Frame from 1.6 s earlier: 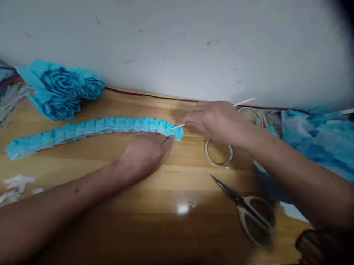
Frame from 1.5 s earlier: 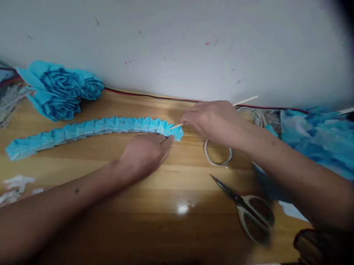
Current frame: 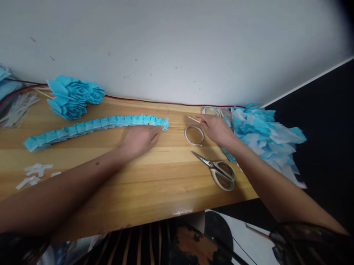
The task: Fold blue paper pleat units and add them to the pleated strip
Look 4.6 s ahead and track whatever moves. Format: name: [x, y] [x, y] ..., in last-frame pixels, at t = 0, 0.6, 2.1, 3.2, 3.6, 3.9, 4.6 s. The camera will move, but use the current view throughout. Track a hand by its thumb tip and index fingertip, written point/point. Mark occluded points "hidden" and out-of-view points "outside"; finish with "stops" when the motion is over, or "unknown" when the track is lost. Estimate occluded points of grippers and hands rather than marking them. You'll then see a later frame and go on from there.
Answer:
left hand: [156, 133]/[160, 130] [156, 133]/[159, 134] [156, 133]/[159, 135] [152, 129]/[156, 124] [152, 124]/[157, 125] [160, 124]/[159, 129] [161, 126]/[157, 132]
right hand: [203, 122]/[196, 118] [169, 117]/[169, 125] [168, 124]/[164, 125] [169, 123]/[167, 125] [175, 129]/[166, 124] [174, 131]/[172, 130] [177, 134]/[175, 135]

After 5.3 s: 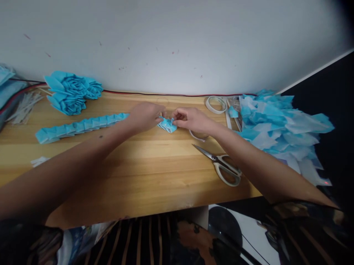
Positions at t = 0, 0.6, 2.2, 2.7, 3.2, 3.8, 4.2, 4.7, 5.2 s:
long blue pleated paper strip: [105, 121] [106, 119] [113, 118] [111, 118] [110, 118] stops
left hand: [158, 118]/[162, 117] [148, 100]/[150, 90] [163, 133]/[164, 138] [164, 133]/[165, 137] unknown
right hand: [175, 123]/[172, 121] [177, 122]/[169, 117] [169, 118]/[172, 123] [174, 125]/[172, 124] [171, 121]/[173, 127] [183, 119]/[171, 121] [187, 121]/[174, 120] [179, 121]/[178, 125] [179, 122]/[177, 125]

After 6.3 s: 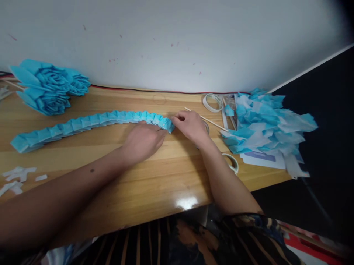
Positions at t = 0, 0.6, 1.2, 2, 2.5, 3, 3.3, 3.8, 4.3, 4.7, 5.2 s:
right hand: [172, 118]/[174, 125] [175, 122]/[174, 123] [180, 115]/[173, 115] [179, 122]/[172, 123] [183, 118]/[173, 115] [174, 120]/[168, 123] [176, 120]/[170, 120] [170, 116]/[174, 123] [171, 119]/[175, 126] [172, 119]/[177, 127] [171, 120]/[173, 121]

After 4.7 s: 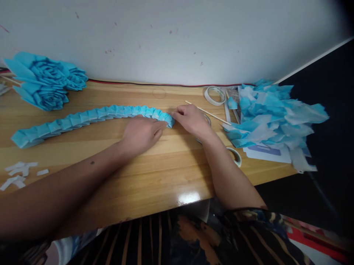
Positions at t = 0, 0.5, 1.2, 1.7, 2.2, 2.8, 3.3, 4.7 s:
left hand: [158, 127]/[161, 131] [159, 129]/[161, 133] [159, 129]/[162, 131] [159, 129]/[162, 131] [156, 122]/[163, 122] [155, 123]/[162, 124] [163, 109]/[164, 113] [169, 105]/[172, 106]
right hand: [172, 113]/[177, 122] [172, 114]/[173, 116] [179, 109]/[174, 111] [182, 113]/[171, 113] [179, 112]/[177, 117] [175, 115]/[173, 117] [175, 118]/[171, 118] [176, 117]/[170, 113]

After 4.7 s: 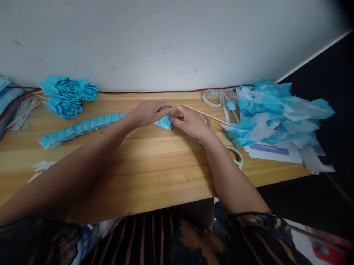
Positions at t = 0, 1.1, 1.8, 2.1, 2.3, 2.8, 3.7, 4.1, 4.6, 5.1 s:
scissors with cream handles: [232, 153] [232, 153] [216, 156] [217, 158] [216, 157] [189, 157] [177, 149] stops
left hand: [167, 109]/[171, 110] [164, 122]/[163, 128] [162, 124]/[164, 125] [161, 122]/[164, 125] [162, 123]/[163, 128] stops
right hand: [174, 120]/[169, 117] [178, 122]/[175, 123] [224, 161]/[217, 154] [227, 169]/[218, 157] [216, 172]/[209, 153] [201, 157]/[184, 159] [180, 141]/[171, 147] [177, 139]/[171, 144] [176, 141]/[169, 143] [175, 142]/[168, 143]

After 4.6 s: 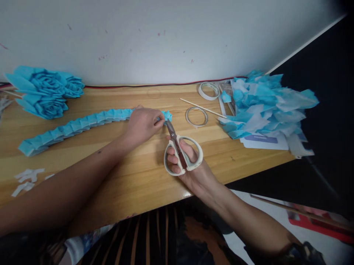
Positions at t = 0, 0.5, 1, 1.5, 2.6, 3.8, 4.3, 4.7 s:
scissors with cream handles: [178, 145] [177, 146] [177, 147] [182, 148] [184, 151] [221, 146] stops
right hand: [178, 138]/[170, 140] [177, 139]/[169, 140] [183, 136]/[169, 142] [188, 138]/[172, 144] [188, 140]/[174, 146] [167, 126]/[172, 125] [170, 122]/[170, 123] [170, 124]/[170, 124]

